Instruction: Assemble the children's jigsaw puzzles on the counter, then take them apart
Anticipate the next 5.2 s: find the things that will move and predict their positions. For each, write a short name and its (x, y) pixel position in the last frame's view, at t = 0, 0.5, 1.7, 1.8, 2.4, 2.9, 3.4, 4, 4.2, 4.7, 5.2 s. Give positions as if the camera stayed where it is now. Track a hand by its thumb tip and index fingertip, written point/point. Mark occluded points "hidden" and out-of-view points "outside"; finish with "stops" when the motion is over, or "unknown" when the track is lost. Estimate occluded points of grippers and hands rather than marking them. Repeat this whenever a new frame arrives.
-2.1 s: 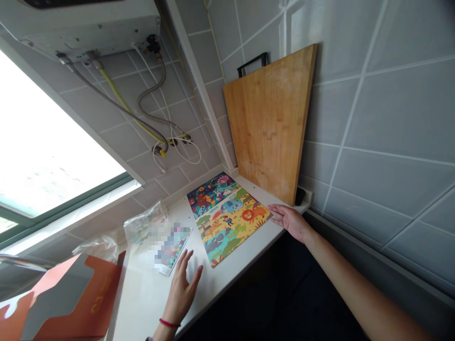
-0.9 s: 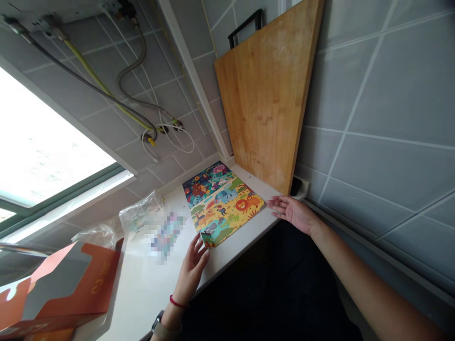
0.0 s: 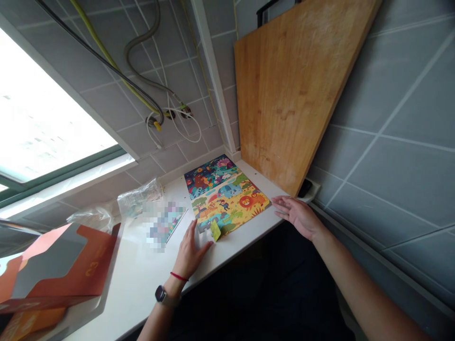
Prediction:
left hand: (211, 241)/(199, 220) (181, 232)/(187, 223) (206, 226)/(203, 214) (197, 217)/(194, 209) (180, 199)/(184, 199) (191, 201)/(192, 197) (198, 194)/(196, 193) (197, 199)/(195, 189) (199, 202)/(196, 189) (206, 203)/(206, 195) (216, 193)/(215, 186)
right hand: (283, 199)/(278, 198) (282, 194)/(276, 193) (255, 194)/(254, 193) (256, 188)/(255, 187) (235, 176)/(237, 177) (235, 178)/(237, 176) (232, 179)/(234, 179) (230, 178)/(231, 177) (231, 178)/(231, 177) (237, 163)/(231, 177) (235, 170)/(228, 175)

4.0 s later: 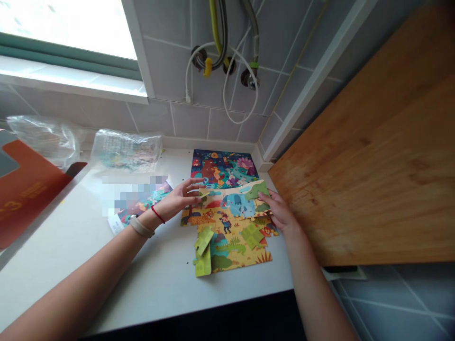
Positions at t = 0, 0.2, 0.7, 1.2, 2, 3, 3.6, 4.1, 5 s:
yellow safari animal jigsaw puzzle: (230, 226) (230, 227) (231, 229) (228, 228) (228, 233) (229, 237) (230, 236) (225, 233) (225, 233)
left hand: (203, 199)/(204, 181) (204, 206)/(207, 184) (211, 211)/(215, 198) (226, 201)/(227, 190) (229, 198)/(235, 188) (231, 226)/(242, 205) (239, 228)/(250, 205) (214, 213)/(208, 197) (198, 222)/(190, 211)
right hand: (256, 194)/(254, 192) (257, 195)/(254, 193) (275, 182)/(258, 195) (265, 188)/(252, 188) (260, 191)/(251, 190) (268, 190)/(259, 187) (269, 189)/(261, 188) (280, 188)/(275, 190) (269, 190)/(263, 195)

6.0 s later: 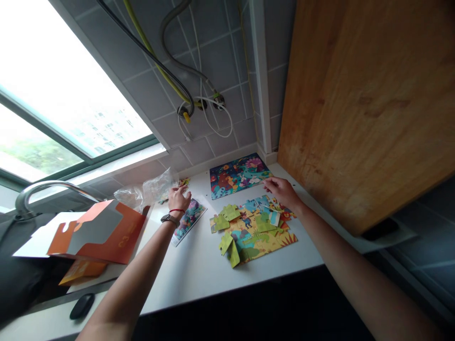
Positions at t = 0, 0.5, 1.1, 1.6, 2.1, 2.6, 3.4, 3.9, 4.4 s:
clear plastic bag: (161, 188) (150, 201) (133, 223) (116, 200) (124, 202) (126, 201) (154, 200) (149, 198) (142, 201)
bunch of loose teal and multicolored puzzle pieces: (181, 184) (181, 184) (181, 184) (181, 184) (176, 191) (181, 179) (200, 211) (192, 202) (172, 196)
right hand: (263, 181)/(263, 187) (263, 181)/(263, 186) (242, 176)/(242, 174) (173, 204)/(171, 182) (169, 191)/(168, 184) (170, 178)/(169, 176) (182, 210)/(186, 208) (171, 199)/(175, 198) (151, 202)/(152, 195)

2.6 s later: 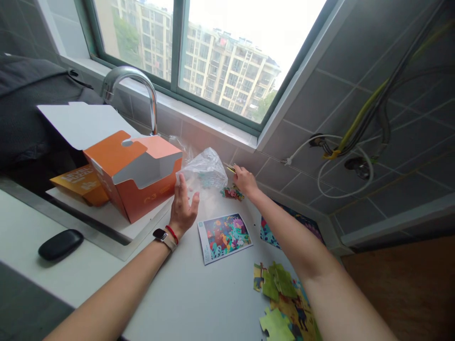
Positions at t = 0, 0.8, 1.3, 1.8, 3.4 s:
clear plastic bag: (203, 171) (221, 195) (225, 193) (221, 194) (214, 201)
bunch of loose teal and multicolored puzzle pieces: (230, 177) (233, 232) (231, 213) (221, 192) (219, 197)
left hand: (198, 193)/(181, 173) (216, 217)/(221, 195) (216, 211)/(226, 197) (215, 201)/(217, 189) (205, 194)/(212, 185)
right hand: (236, 176)/(233, 171) (237, 229)/(243, 231) (233, 203)/(237, 207) (219, 193)/(221, 184) (205, 236)/(214, 219)

